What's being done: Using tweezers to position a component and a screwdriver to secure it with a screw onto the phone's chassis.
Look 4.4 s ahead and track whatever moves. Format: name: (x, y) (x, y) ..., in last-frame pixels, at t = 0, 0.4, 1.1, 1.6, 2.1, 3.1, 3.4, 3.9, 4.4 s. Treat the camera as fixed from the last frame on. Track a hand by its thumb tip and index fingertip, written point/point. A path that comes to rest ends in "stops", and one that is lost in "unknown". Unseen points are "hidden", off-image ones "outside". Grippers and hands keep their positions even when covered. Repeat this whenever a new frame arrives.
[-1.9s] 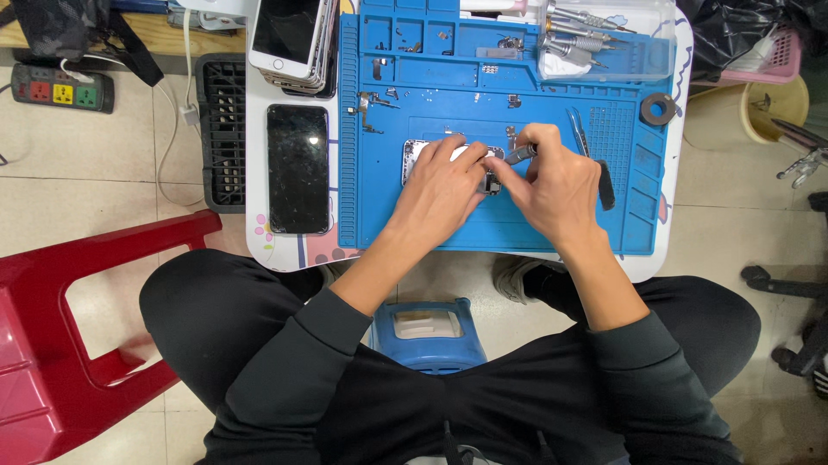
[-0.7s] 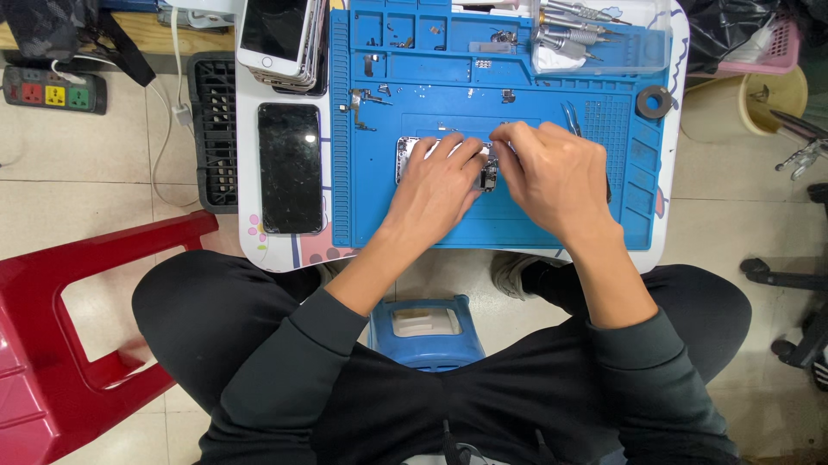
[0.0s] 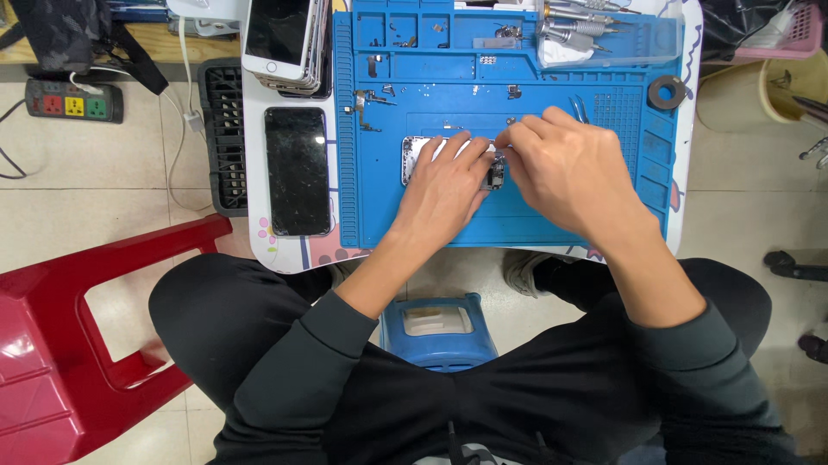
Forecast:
right hand: (510, 146)/(513, 148) (503, 146)/(512, 150) (512, 151)/(525, 160) (505, 147)/(517, 156) (502, 150)/(514, 157) (505, 148)/(511, 150) (507, 150)/(520, 158) (508, 148)/(520, 158) (509, 147)/(512, 142)

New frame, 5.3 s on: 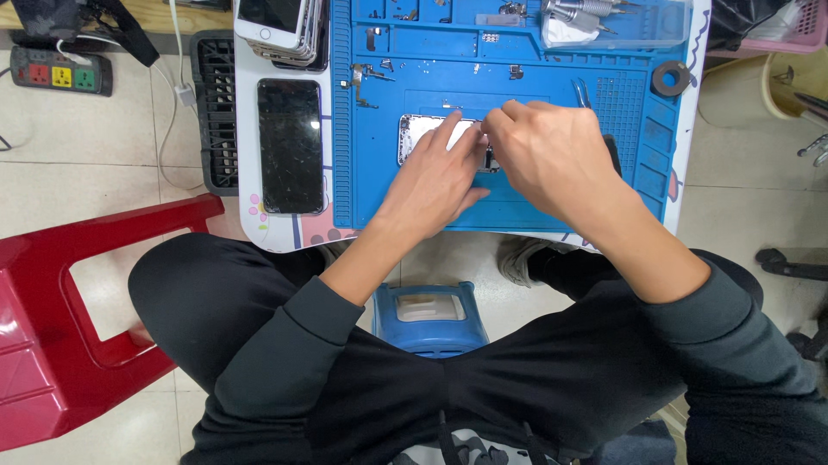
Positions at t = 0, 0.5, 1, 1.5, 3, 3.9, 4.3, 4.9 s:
light blue precision screwdriver: hidden hidden hidden (548, 136) (702, 112) (672, 105) (643, 120) (600, 123)
left hand: (485, 194)/(483, 146) (482, 189)/(481, 146) (469, 185)/(475, 145) (485, 180)/(480, 132) (529, 168)/(525, 176) (546, 178)/(540, 173) (519, 129)/(519, 142) (504, 117)/(516, 121)
right hand: (500, 129)/(510, 141) (495, 134)/(512, 146) (507, 128)/(518, 143) (546, 127)/(538, 118) (728, 107)/(704, 101) (686, 93)/(668, 96) (609, 92)/(621, 99) (556, 117)/(562, 116)

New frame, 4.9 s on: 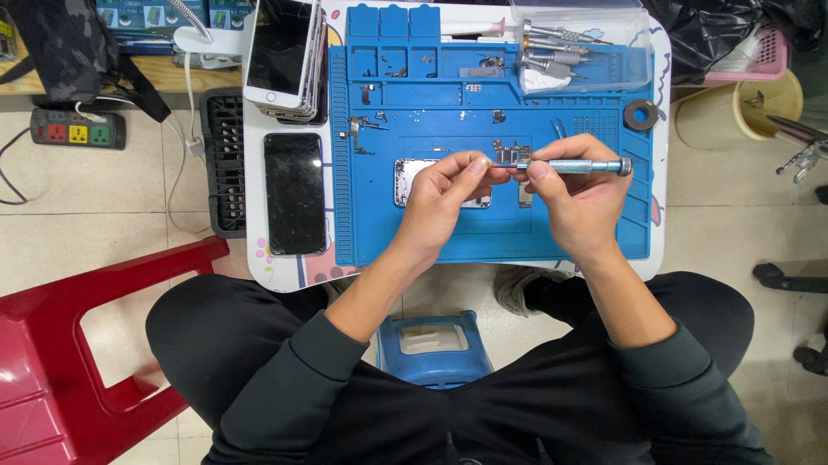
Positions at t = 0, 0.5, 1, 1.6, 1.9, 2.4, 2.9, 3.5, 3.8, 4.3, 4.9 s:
light blue precision screwdriver: (569, 165) (568, 169) (567, 167) (564, 165) (561, 154) (516, 158) (502, 160) (499, 163) (497, 164) (490, 156) (490, 161)
left hand: (483, 163)/(495, 166) (486, 166)/(500, 167) (488, 166)/(502, 168) (482, 164)/(495, 155) (467, 181)/(472, 168) (453, 200)/(463, 174) stops
right hand: (530, 162)/(536, 160) (529, 164)/(536, 163) (525, 162)/(533, 161) (525, 160)/(532, 160) (528, 144)/(530, 150) (490, 151)/(495, 164) (480, 159)/(488, 167) (477, 162)/(484, 168) (475, 163)/(483, 168) (469, 163)/(486, 128) (474, 147)/(480, 147)

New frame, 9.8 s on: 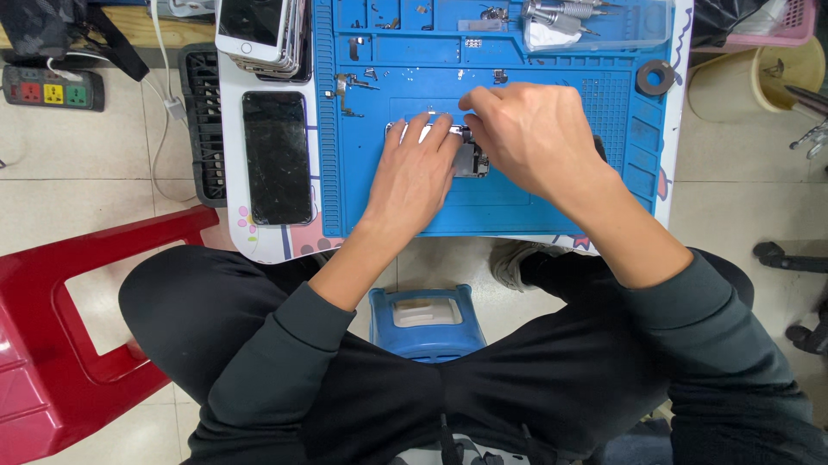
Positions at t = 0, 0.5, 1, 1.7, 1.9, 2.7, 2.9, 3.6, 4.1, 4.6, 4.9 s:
light blue precision screwdriver: hidden hidden hidden hidden hidden (577, 137) (601, 136) (607, 156) (559, 181) (549, 175) (546, 178)
open silver phone chassis: (437, 151) (437, 150) (437, 151) (438, 150) (438, 150) (440, 152) (440, 151) (441, 157) (439, 171) (441, 182) (442, 186)
left hand: (449, 161)/(452, 141) (450, 168)/(458, 140) (450, 167)/(457, 132) (450, 168)/(459, 135) (450, 168)/(460, 137) (450, 166)/(456, 143) (450, 162)/(455, 142) (452, 173)/(462, 146) (448, 187)/(459, 161) (449, 199)/(459, 173) (444, 201)/(458, 177)
right hand: (473, 113)/(479, 111) (476, 113)/(489, 129) (476, 118)/(485, 127) (475, 122)/(478, 122) (474, 119)/(481, 127) (550, 116)/(571, 92) (589, 117)/(596, 127) (582, 143)/(576, 156) (540, 188)/(544, 180) stops

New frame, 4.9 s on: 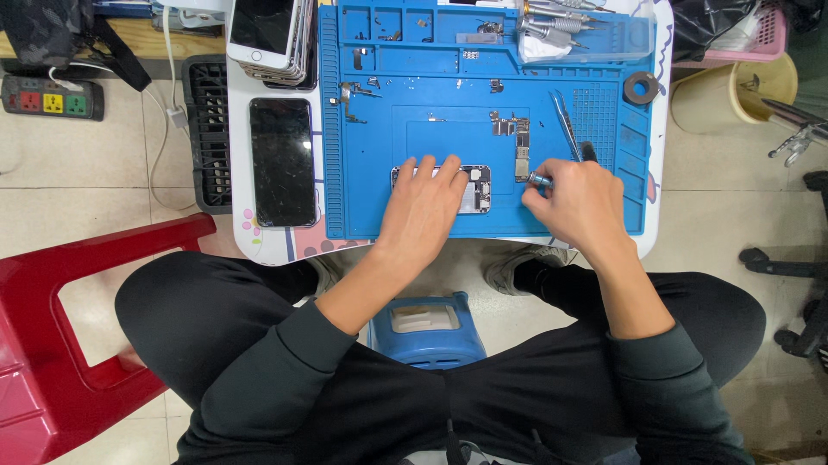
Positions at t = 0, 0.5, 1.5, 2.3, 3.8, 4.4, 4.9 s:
light blue precision screwdriver: (541, 182) (534, 172) (547, 153) (582, 139) (577, 141) (575, 141) (569, 136)
left hand: (443, 205)/(456, 182) (453, 207)/(462, 186) (500, 159)/(507, 149) (503, 162)/(500, 157) (499, 159)/(502, 153) (498, 160)/(502, 152) (464, 198)/(468, 167)
right hand: (536, 190)/(540, 185) (519, 178)/(515, 175) (499, 153)/(513, 145) (621, 115)/(545, 139) (542, 138)/(542, 141) (539, 141)/(539, 143) (537, 132)/(537, 137)

